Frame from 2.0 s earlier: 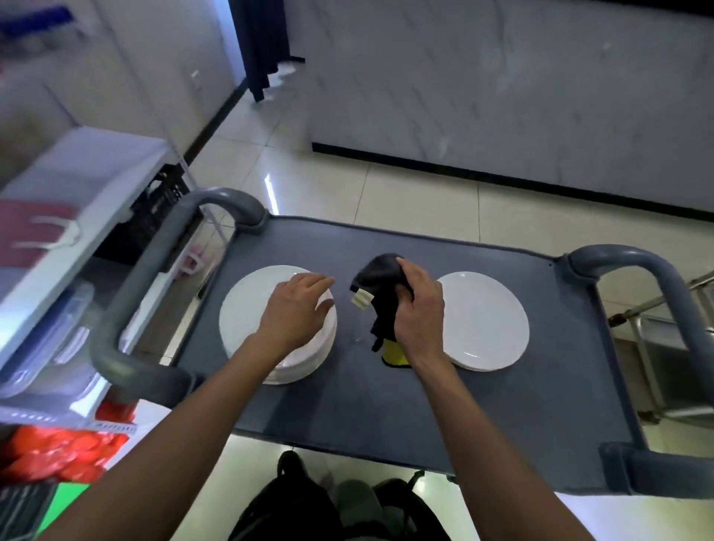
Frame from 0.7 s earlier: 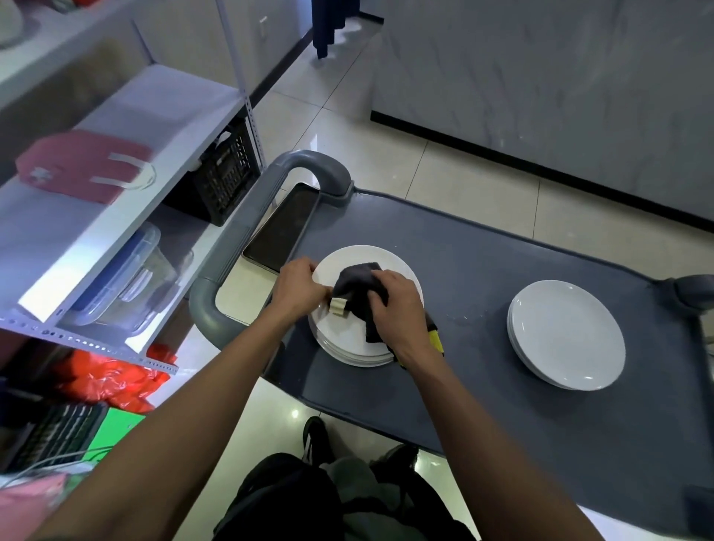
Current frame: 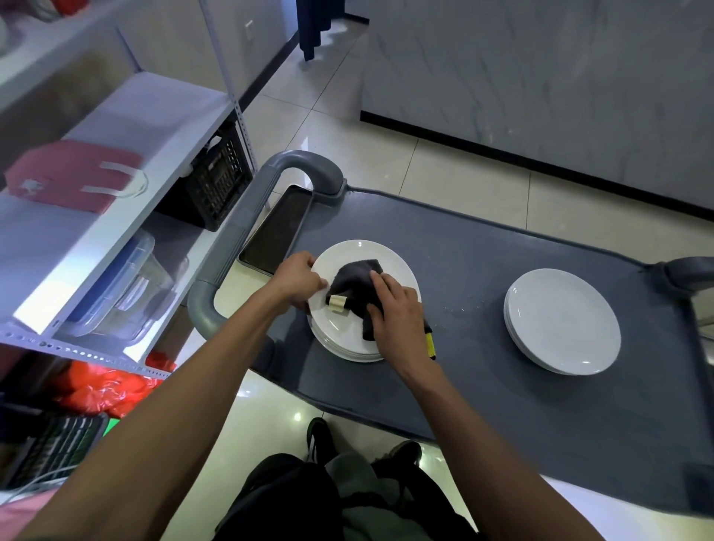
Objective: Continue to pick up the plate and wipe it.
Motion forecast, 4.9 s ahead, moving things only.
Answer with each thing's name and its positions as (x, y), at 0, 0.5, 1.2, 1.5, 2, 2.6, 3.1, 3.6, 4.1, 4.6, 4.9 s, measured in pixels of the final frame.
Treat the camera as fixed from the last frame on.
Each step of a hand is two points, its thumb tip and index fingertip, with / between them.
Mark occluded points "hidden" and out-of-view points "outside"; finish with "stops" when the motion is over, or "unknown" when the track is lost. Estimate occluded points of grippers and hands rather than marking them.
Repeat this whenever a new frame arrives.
black and yellow cloth: (361, 294) (349, 303) (454, 239) (452, 229) (462, 239) (469, 207) (498, 200) (481, 213) (452, 196) (512, 177) (507, 209)
white round plate: (364, 296) (367, 290) (433, 279) (454, 279) (462, 256) (470, 256) (462, 218) (462, 174) (482, 183) (479, 203) (471, 193)
left hand: (324, 283)/(319, 274) (327, 280)/(335, 274) (393, 264)/(400, 251) (415, 257)/(424, 245) (422, 253)/(430, 238) (428, 248)/(437, 230) (423, 230)/(428, 207) (422, 199)/(426, 179) (437, 202)/(446, 183) (439, 214)/(446, 192) (432, 207)/(433, 188)
right hand: (374, 305)/(377, 273) (356, 323)/(362, 287) (475, 253)/(468, 213) (468, 247)/(465, 207) (482, 250)/(487, 218) (485, 222)/(489, 178) (515, 208)/(526, 171) (490, 226)/(508, 194) (465, 205)/(477, 162) (529, 184)/(538, 144) (522, 217)/(539, 184)

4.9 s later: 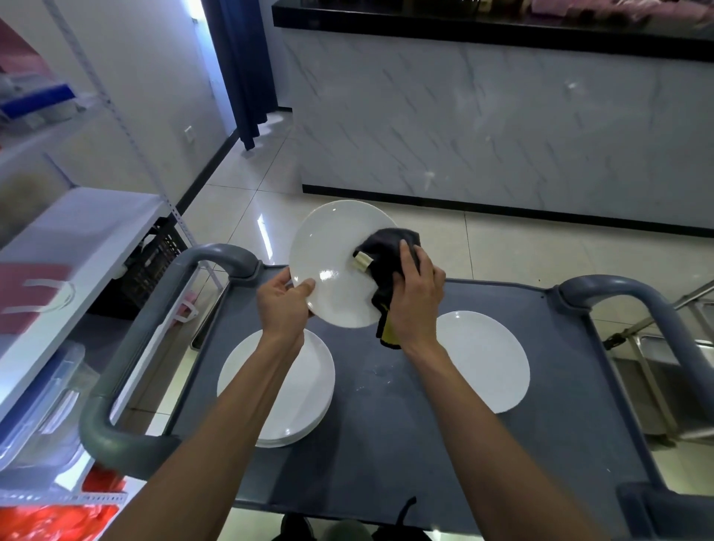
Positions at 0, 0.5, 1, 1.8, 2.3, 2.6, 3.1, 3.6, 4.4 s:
black and yellow cloth: (386, 270) (360, 294) (370, 256) (385, 276) (343, 282) (372, 262) (393, 252) (380, 272) (384, 298)
white round plate: (346, 263) (356, 258) (371, 275) (350, 251) (349, 244) (357, 266) (350, 274) (333, 271) (338, 284)
left hand: (312, 283)/(310, 266) (322, 279)/(320, 260) (328, 286)/(331, 268) (315, 277)/(312, 260) (314, 273)/(315, 256) (316, 282)/(318, 266) (313, 274)/(322, 265) (304, 257)/(310, 249) (313, 275)/(323, 260)
right hand: (400, 276)/(406, 245) (371, 301)/(379, 269) (385, 258)/(384, 225) (398, 280)/(402, 248) (359, 286)/(360, 252) (387, 261)/(391, 228) (412, 243)/(417, 207) (393, 261)/(392, 222) (391, 278)/(390, 263)

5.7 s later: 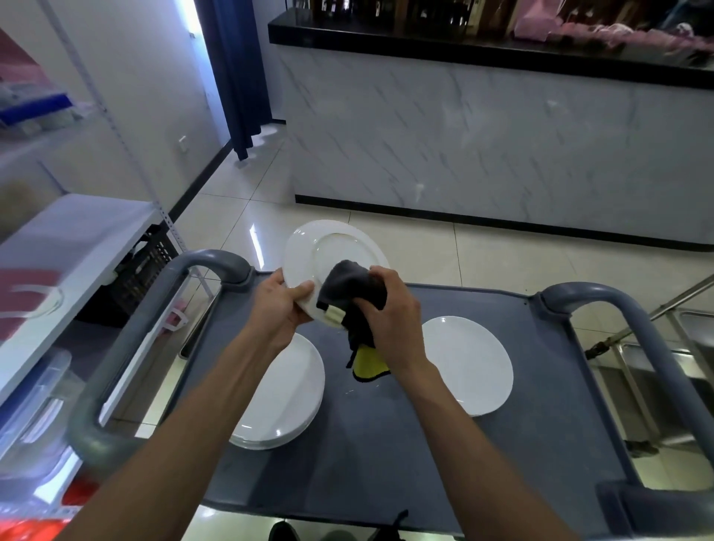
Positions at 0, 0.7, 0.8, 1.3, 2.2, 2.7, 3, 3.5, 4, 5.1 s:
black and yellow cloth: (357, 308) (345, 300) (344, 295) (333, 273) (378, 290) (333, 291) (326, 274) (354, 255) (369, 269) (404, 275)
white round plate: (336, 273) (342, 272) (345, 276) (355, 289) (331, 259) (344, 251) (346, 260) (341, 275) (320, 251) (365, 268)
left hand: (310, 287)/(309, 269) (313, 285)/(316, 269) (318, 286)/(322, 270) (321, 298)/(330, 272) (302, 278)/(299, 255) (317, 271)/(320, 250) (312, 285)/(325, 256) (318, 285)/(320, 266) (292, 273)/(291, 250) (334, 288)/(335, 265)
right hand: (361, 297)/(368, 271) (358, 301)/(354, 272) (359, 296)/(351, 267) (348, 270)/(334, 240) (403, 272)/(395, 243) (350, 288)/(352, 255) (341, 263)/(332, 232) (369, 229)/(359, 204) (384, 246)/(387, 221) (414, 252)/(418, 219)

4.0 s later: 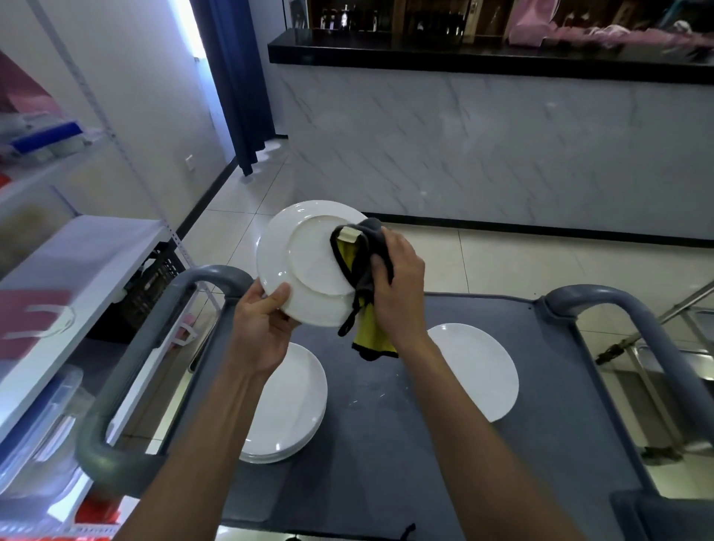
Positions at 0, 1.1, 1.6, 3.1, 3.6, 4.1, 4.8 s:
black and yellow cloth: (365, 279) (400, 284) (458, 313) (537, 382) (540, 396) (521, 395) (476, 376)
white round plate: (316, 263) (359, 278) (435, 304) (467, 354) (466, 366) stops
left hand: (288, 286)/(288, 263) (329, 299)/(331, 277) (411, 314)/(415, 292) (424, 398)/(459, 384) (424, 422)/(450, 405) (428, 423)/(454, 411) (431, 405)/(423, 380)
right hand: (379, 256)/(381, 231) (409, 261)/(412, 229) (477, 298)/(471, 272) (560, 369)/(560, 343) (559, 384)/(559, 359) (538, 383)/(536, 358) (490, 364)/(485, 340)

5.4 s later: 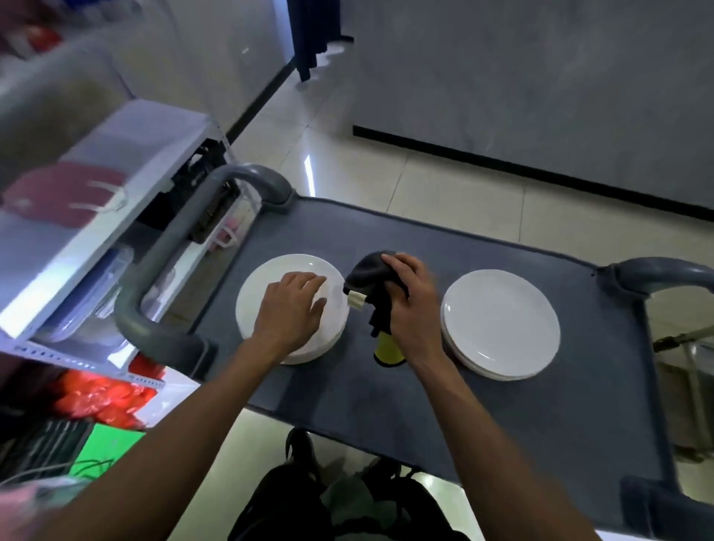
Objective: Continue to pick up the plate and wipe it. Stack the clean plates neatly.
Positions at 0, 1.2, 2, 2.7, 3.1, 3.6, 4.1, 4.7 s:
black and yellow cloth: (378, 297) (295, 300) (303, 305) (294, 306) (290, 306) (296, 271) (350, 244) (378, 211)
white round plate: (291, 306) (291, 306) (293, 306) (290, 306) (288, 301) (314, 238) (343, 221) (379, 259)
left hand: (321, 300)/(319, 280) (262, 294)/(247, 276) (276, 294)/(252, 279) (253, 293)/(258, 286) (255, 286)/(259, 279) (273, 247)/(278, 238) (296, 229)/(297, 218) (335, 241)/(343, 234)
right hand: (393, 285)/(385, 259) (308, 290)/(296, 265) (318, 295)/(307, 271) (294, 299)/(294, 284) (301, 318)/(291, 282) (301, 284)/(305, 247) (369, 260)/(363, 220) (392, 217)/(385, 182)

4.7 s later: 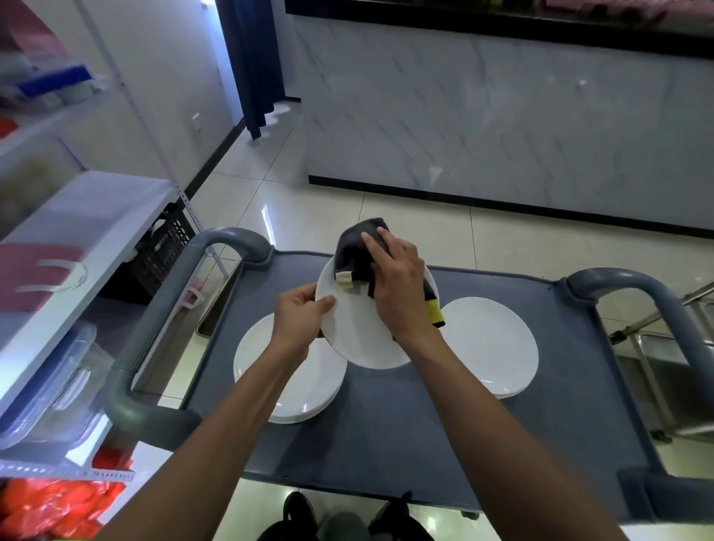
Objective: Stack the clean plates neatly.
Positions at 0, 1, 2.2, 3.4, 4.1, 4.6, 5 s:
black and yellow cloth: (366, 261) (387, 270) (340, 268) (362, 262) (355, 317) (413, 290) (444, 285)
white round plate: (376, 306) (366, 287) (375, 301) (355, 287) (371, 272) (392, 292) (419, 311)
left hand: (331, 294)/(338, 286) (322, 294)/(326, 281) (324, 300)/(332, 294) (311, 296)/(316, 284) (323, 284)/(331, 275) (338, 295)/(343, 285) (362, 293)/(370, 287)
right hand: (380, 265)/(369, 235) (398, 269)/(399, 239) (353, 266)/(341, 239) (378, 263)/(366, 235) (370, 321)/(365, 292) (429, 291)/(425, 264) (463, 282)/(461, 253)

